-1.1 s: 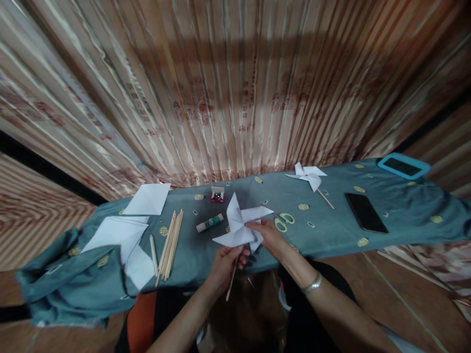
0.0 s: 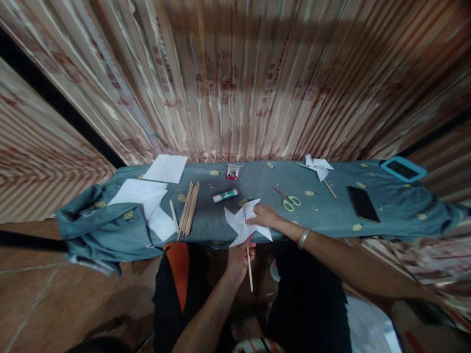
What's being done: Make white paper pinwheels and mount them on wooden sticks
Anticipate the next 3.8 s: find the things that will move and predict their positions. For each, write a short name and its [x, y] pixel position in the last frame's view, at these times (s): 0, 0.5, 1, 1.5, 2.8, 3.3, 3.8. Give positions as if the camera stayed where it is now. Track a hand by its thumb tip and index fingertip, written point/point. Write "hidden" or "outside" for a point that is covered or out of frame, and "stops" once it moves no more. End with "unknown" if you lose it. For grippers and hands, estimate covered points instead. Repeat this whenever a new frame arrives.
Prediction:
white paper pinwheel: [245, 223] [245, 222] [247, 221] [263, 220] [294, 285] [276, 179] [263, 186]
wooden stick: [249, 263] [248, 261] [247, 259] [224, 244] [237, 198] [267, 179] hidden
left hand: [255, 237]/[253, 239] [254, 236]/[253, 238] [254, 236]/[254, 239] [238, 231]/[227, 222] [246, 199]/[245, 196] [271, 185]/[265, 189] unknown
right hand: [246, 223]/[253, 221] [244, 223]/[254, 222] [248, 220]/[251, 223] [282, 224]/[277, 225] [331, 281]/[307, 273] [294, 186]/[290, 175] [273, 188]/[269, 183]

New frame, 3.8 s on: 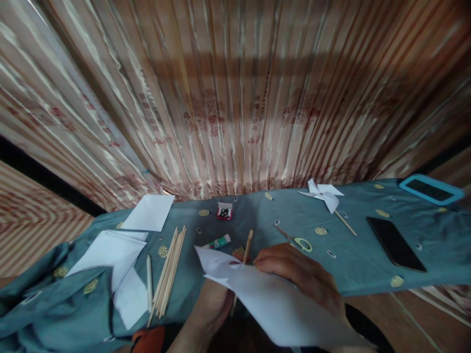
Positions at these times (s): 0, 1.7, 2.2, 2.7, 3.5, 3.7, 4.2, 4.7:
white paper pinwheel: [247, 281] [241, 272] [255, 245] [256, 278] [243, 289] stops
wooden stick: hidden hidden hidden [244, 351] outside outside stops
right hand: [263, 288]/[257, 274] [256, 273]/[252, 265] [259, 244]/[258, 243] [257, 281]/[256, 276] [248, 291]/[247, 289] [249, 291]/[248, 290] [251, 288]/[248, 287] [250, 286]/[250, 286]

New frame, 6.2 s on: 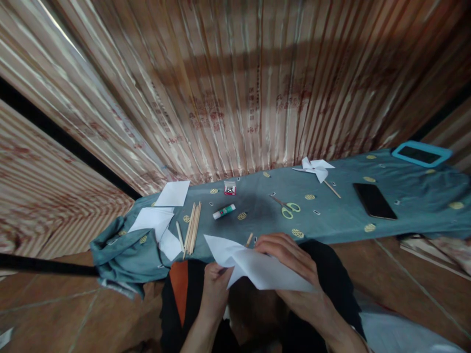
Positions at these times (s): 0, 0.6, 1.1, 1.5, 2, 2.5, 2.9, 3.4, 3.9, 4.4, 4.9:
white paper pinwheel: [243, 264] [244, 266] [243, 264] [248, 261] [249, 229] [241, 237] stops
wooden stick: [249, 241] [251, 243] [254, 246] hidden hidden hidden [239, 281] stops
left hand: [243, 265]/[244, 269] [249, 276]/[248, 276] [253, 272]/[250, 268] [251, 269]/[246, 281] [247, 250]/[246, 256] [241, 259]/[239, 259] [244, 262]/[242, 257] stops
right hand: [263, 263]/[256, 257] [264, 263]/[256, 258] [264, 262]/[257, 259] [263, 260]/[260, 258] [249, 229]/[250, 232] [242, 237]/[243, 238] [244, 239]/[248, 238] [245, 238]/[248, 234] [245, 238]/[243, 235] [247, 234]/[244, 231] [244, 235]/[244, 236]

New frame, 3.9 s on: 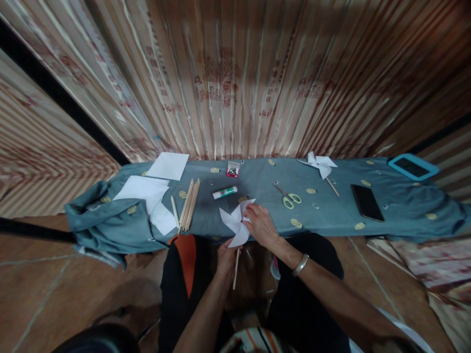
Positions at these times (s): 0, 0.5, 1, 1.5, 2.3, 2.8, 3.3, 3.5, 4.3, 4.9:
white paper pinwheel: [241, 222] [243, 221] [242, 220] [241, 221] [240, 222] [240, 223] [240, 223] [239, 222] [249, 216] [254, 174]
left hand: [245, 244]/[240, 236] [242, 244]/[240, 237] [243, 242]/[240, 236] [244, 243]/[241, 238] [244, 241]/[241, 238] [245, 241]/[241, 237] [246, 241]/[241, 237] [244, 242]/[240, 235] [248, 242]/[245, 243] [249, 192]/[246, 192]
right hand: [244, 220]/[243, 218] [249, 217]/[245, 214] [244, 218]/[244, 218] [243, 219]/[243, 219] [242, 220]/[241, 220] [242, 222]/[241, 221] [241, 222]/[241, 222] [241, 221]/[243, 221] [255, 214]/[265, 190] [259, 171]/[258, 173]

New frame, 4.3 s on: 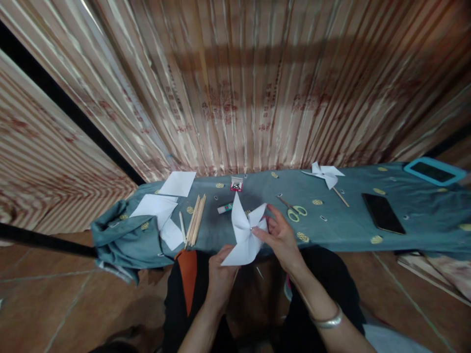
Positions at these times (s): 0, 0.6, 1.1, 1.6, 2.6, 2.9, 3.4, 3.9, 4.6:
white paper pinwheel: [249, 230] [251, 190] [246, 186] [240, 193] [241, 196] [242, 196] [243, 196] [250, 186] [254, 199]
wooden stick: hidden hidden hidden [247, 192] [248, 194] [249, 194] [250, 195] [246, 210] [239, 231]
left hand: [248, 257]/[245, 258] [248, 207]/[246, 207] [245, 199]/[245, 197] [244, 202]/[242, 205] unknown
right hand: [253, 229]/[265, 205] [255, 187]/[255, 189] [254, 185]/[250, 185] [250, 193]/[248, 189] [254, 197]/[251, 190] [253, 196]/[250, 192] [253, 195]/[251, 192] [253, 184]/[251, 185] [256, 197]/[255, 201]

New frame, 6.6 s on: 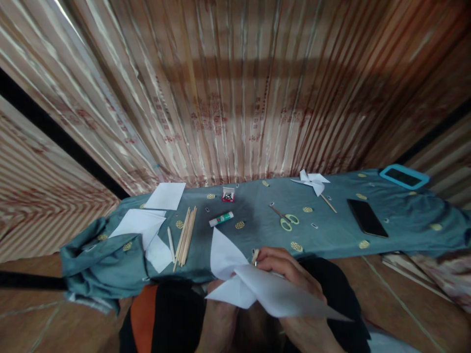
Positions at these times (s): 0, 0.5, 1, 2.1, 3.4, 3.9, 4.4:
white paper pinwheel: [246, 277] [245, 282] [244, 279] [230, 249] stops
wooden stick: [254, 258] [255, 264] [255, 266] [230, 296] stops
left hand: [228, 269]/[230, 258] [223, 266]/[224, 255] [237, 278]/[232, 283] [234, 273]/[231, 268] [236, 274]/[232, 273] [235, 274]/[233, 271] [231, 271]/[233, 272]
right hand: [258, 275]/[256, 272] [259, 278]/[259, 272] [256, 276]/[257, 273] [227, 251]/[231, 249] [232, 252]/[234, 250] stops

